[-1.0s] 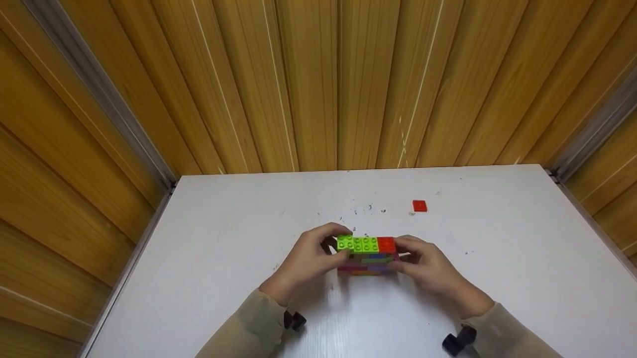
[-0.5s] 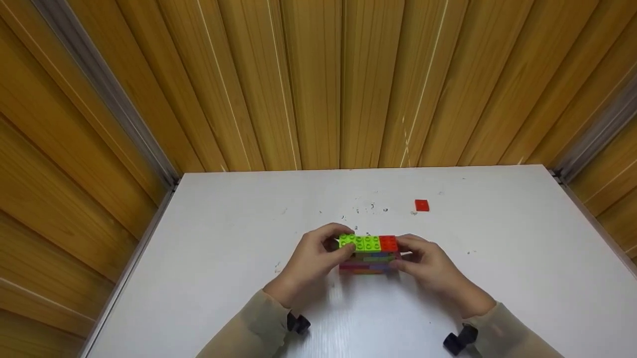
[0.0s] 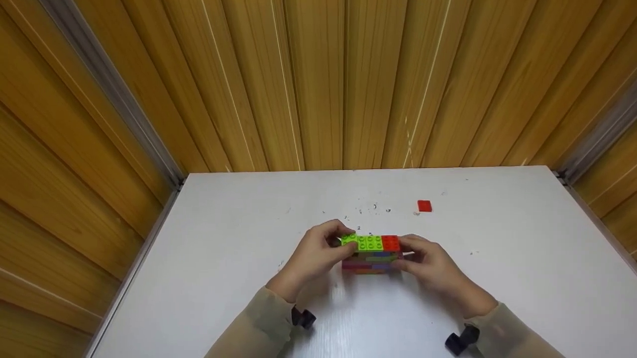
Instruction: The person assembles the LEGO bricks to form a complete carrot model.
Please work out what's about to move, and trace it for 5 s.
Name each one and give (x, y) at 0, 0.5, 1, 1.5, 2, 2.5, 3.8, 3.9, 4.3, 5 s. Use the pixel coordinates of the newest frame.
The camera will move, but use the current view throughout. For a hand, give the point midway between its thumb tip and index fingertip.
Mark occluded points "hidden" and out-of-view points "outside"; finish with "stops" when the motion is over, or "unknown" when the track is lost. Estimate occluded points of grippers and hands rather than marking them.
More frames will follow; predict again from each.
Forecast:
small red square LEGO plate: (424, 206) (424, 206) (424, 206) (424, 206) (424, 206) (423, 206) (414, 218) (414, 221) (405, 232) (400, 242)
left hand: (362, 244) (363, 243) (363, 260) stops
right hand: (395, 256) (395, 256) (397, 255) (432, 208) (434, 203) (428, 210) (415, 222) (415, 223) (409, 236) (404, 246)

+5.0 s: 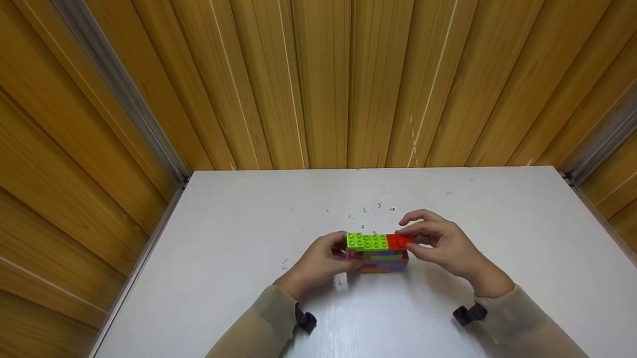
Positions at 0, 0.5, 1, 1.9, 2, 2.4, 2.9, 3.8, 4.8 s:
multicolored LEGO carrot model: (376, 254) (376, 254) (376, 254) (377, 254) (377, 254) (376, 252) (374, 235) (373, 222) (371, 225)
small red square LEGO plate: (404, 240) (405, 241) (404, 242) (404, 240) (404, 240) (404, 239) (399, 211) (393, 196) (387, 201)
left hand: (368, 257) (368, 257) (368, 258) (357, 260) (356, 260) (353, 259) (353, 242) (351, 230) (352, 234)
right hand: (408, 245) (404, 250) (403, 253) (405, 254) (405, 257) (405, 259) (407, 242) (405, 229) (401, 235)

